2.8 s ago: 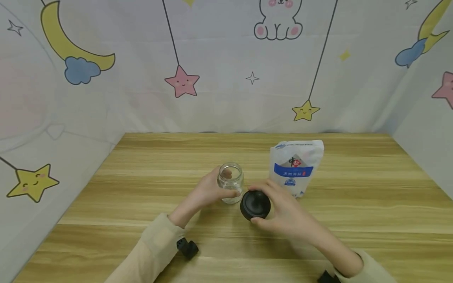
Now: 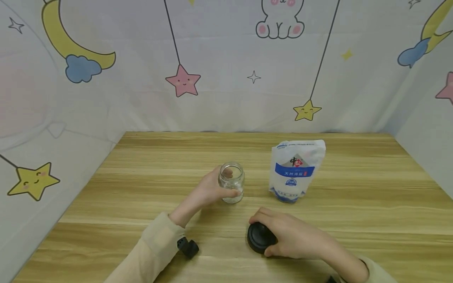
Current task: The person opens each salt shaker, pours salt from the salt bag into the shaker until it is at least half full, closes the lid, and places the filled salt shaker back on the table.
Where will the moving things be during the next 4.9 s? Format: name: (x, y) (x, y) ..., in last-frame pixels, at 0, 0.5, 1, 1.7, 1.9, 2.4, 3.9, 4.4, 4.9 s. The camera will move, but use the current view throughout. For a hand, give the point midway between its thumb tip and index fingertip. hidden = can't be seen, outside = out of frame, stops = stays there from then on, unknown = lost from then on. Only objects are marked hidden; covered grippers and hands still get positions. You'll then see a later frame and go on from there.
left hand: (232, 182) (232, 183) (232, 181) (233, 177) (233, 176) (233, 173) (235, 165) (236, 163) (244, 162)
right hand: (252, 237) (251, 236) (248, 231) (248, 221) (248, 216) (251, 209) (270, 197) (276, 192) (285, 192)

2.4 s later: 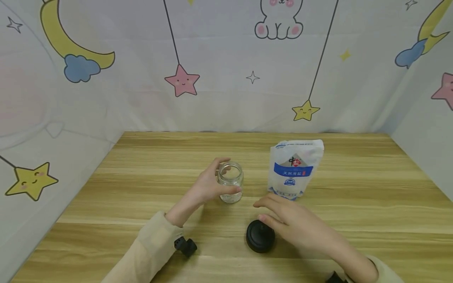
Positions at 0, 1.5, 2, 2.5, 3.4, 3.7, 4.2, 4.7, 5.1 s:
left hand: (232, 173) (234, 165) (235, 163) (243, 162) (255, 159) (261, 159) (267, 161) (270, 160) (272, 159)
right hand: (250, 209) (269, 196) (275, 192) (284, 192) (299, 194) (302, 192) (300, 183) (295, 181) (291, 183)

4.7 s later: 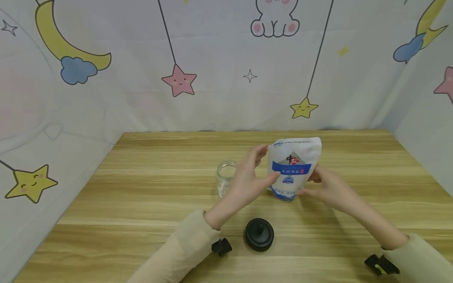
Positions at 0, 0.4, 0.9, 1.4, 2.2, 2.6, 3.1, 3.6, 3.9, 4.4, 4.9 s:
left hand: (268, 158) (270, 157) (274, 158) (277, 160) (277, 164) (277, 165) (277, 165) (279, 163) (279, 162) (277, 165) (274, 167)
right hand: (293, 179) (290, 181) (287, 184) (284, 186) (283, 188) (282, 188) (280, 188) (284, 183) (287, 182) (290, 186) (290, 193)

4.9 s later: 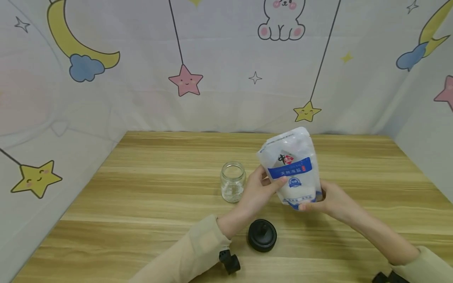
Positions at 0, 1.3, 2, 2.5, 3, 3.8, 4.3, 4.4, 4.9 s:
white and blue salt bag: (291, 168) (288, 169) (284, 169) (283, 168) (281, 167) (280, 164) stops
right hand: (293, 194) (298, 194) (301, 187) (302, 184) (303, 181) (302, 177) (303, 175) stops

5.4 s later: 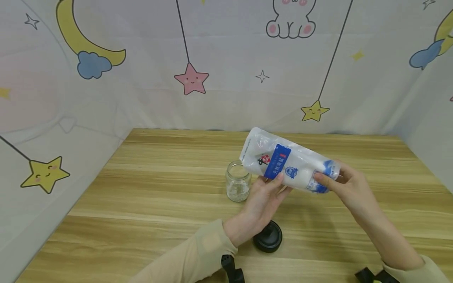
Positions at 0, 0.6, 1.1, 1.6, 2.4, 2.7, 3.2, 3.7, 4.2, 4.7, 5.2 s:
white and blue salt bag: (287, 162) (285, 160) (285, 160) (287, 159) (284, 157) (284, 158) (284, 156) stops

